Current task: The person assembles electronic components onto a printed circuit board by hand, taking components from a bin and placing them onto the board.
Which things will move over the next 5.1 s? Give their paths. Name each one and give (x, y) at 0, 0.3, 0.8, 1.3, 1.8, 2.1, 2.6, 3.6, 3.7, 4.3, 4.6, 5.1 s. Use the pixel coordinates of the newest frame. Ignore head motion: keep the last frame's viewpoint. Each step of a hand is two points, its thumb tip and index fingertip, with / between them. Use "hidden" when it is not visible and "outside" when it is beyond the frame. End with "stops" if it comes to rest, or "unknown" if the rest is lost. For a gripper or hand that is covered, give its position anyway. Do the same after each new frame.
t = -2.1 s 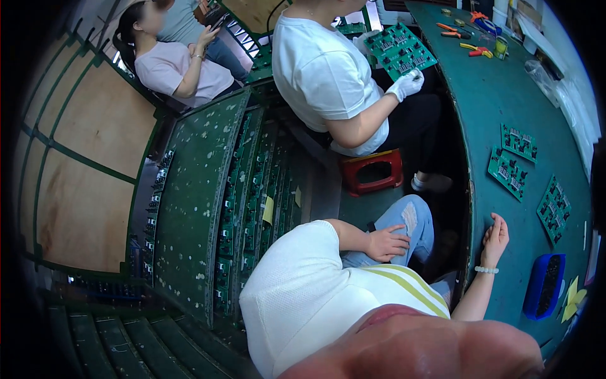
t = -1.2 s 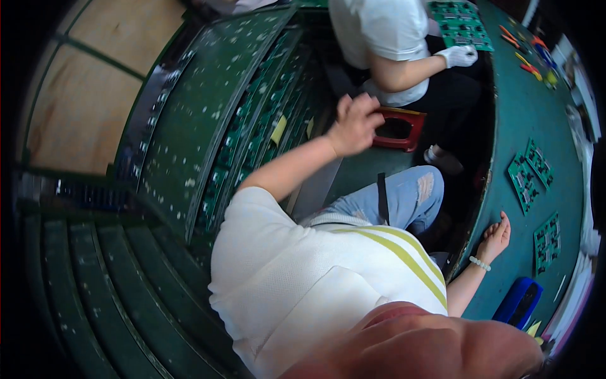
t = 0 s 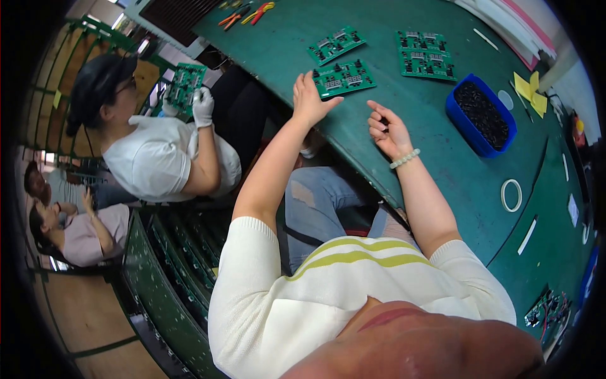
narrow green circuit board: (344, 80) (356, 72) (351, 86) (347, 85) (351, 87) (365, 87) (383, 92) stops
narrow green circuit board: (336, 45) (336, 45) (336, 45) (325, 45) (302, 84) (322, 79) (340, 85) (341, 105) (342, 105) (343, 104) stops
handful of small black components: (383, 122) (375, 126) (374, 127) (374, 127) (373, 127) (370, 128) (368, 126) (366, 136) stops
left hand: (338, 99)/(310, 72) (352, 90)/(327, 67) (326, 63)/(344, 53) (325, 45)/(317, 51) (321, 85)/(311, 76) (342, 82)/(327, 73) (360, 86)/(349, 82) (349, 76)/(344, 73) (352, 74)/(346, 73) (354, 72)/(353, 73) (356, 73)/(352, 75) (359, 71)/(357, 73)
right hand: (381, 109)/(371, 104) (372, 114)/(361, 111) (370, 115)/(358, 111) (370, 115)/(358, 112) (369, 115)/(358, 110) (366, 116)/(357, 113) (365, 115)/(357, 113) (355, 129)/(343, 132) stops

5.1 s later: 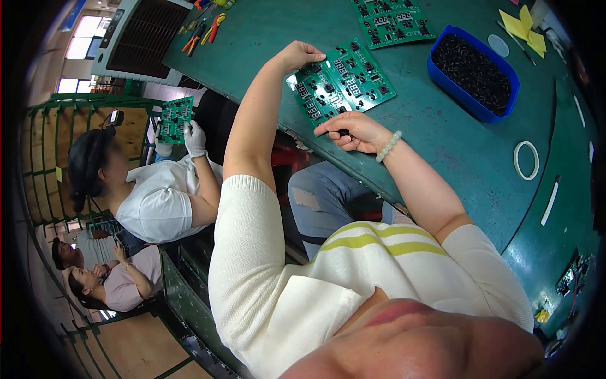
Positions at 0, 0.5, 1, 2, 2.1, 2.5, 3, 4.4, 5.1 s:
narrow green circuit board: (360, 75) (357, 78) (256, 84) (256, 368) (255, 370) (248, 372) (244, 371) (250, 369) (250, 367)
narrow green circuit board: (318, 97) (316, 100) (257, 129) outside outside outside outside outside outside
left hand: (325, 58)/(325, 59) (322, 61)/(319, 65) (221, 95)/(222, 96) (276, 373)/(280, 371) (278, 373)/(282, 370) (271, 375)/(269, 370) (259, 374)/(258, 370) (268, 376)/(266, 372) (268, 375)/(266, 369)
right hand: (331, 129)/(319, 133) (331, 132)/(318, 135) (331, 136)/(318, 143) (344, 104)/(332, 106) (344, 103)/(333, 104) (347, 101)/(334, 102) stops

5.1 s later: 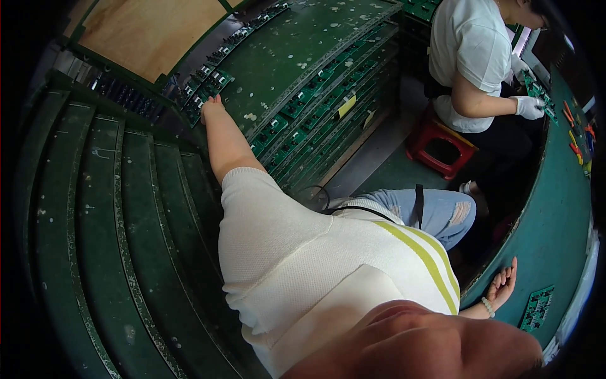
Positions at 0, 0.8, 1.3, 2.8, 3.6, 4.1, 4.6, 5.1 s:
green double circuit board panel: (537, 308) (537, 308) (537, 308) (537, 308) (534, 309) (535, 249) (530, 238) (549, 170)
left hand: (206, 107)/(213, 103) (199, 115)/(207, 104) (200, 112)/(210, 103) (235, 36)/(234, 38) (517, 309)/(522, 311) (531, 219)/(532, 217) (525, 219)/(523, 216) (527, 151)/(530, 153)
right hand: (515, 270)/(516, 257) (516, 266)/(516, 253) (515, 269)/(515, 256) (508, 256)/(509, 245) (506, 255)/(507, 256) (501, 253)/(498, 243) (498, 258)/(494, 248) (498, 260)/(493, 248)

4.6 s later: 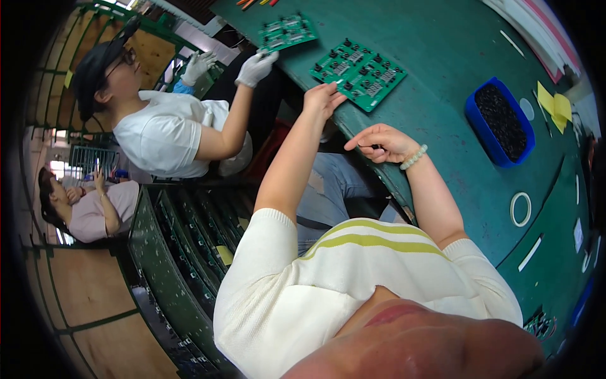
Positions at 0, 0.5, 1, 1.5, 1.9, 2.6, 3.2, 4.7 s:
green double circuit board panel: (359, 75) (225, 120) (161, 302) (175, 315) (173, 315) (179, 308) (174, 319) hidden
green double circuit board panel: (287, 33) (287, 33) (287, 33) (287, 33) (287, 33) (287, 33) (287, 33) (404, 79)
handful of small black components: (377, 147) hidden hidden hidden hidden hidden hidden (423, 136)
left hand: (336, 84)/(335, 85) (209, 158)/(212, 152) (166, 300)/(166, 297) (181, 316)/(181, 310) (178, 313)/(180, 310) (184, 312)/(182, 304) (177, 316)/(176, 309) (384, 120)/(376, 113)
right hand: (363, 144)/(351, 149) (366, 143)/(354, 146) (377, 115)/(365, 116) (390, 106)/(376, 106) (394, 105)/(379, 105) (394, 106)/(380, 104) (385, 114)/(371, 112) (417, 117)/(411, 120)

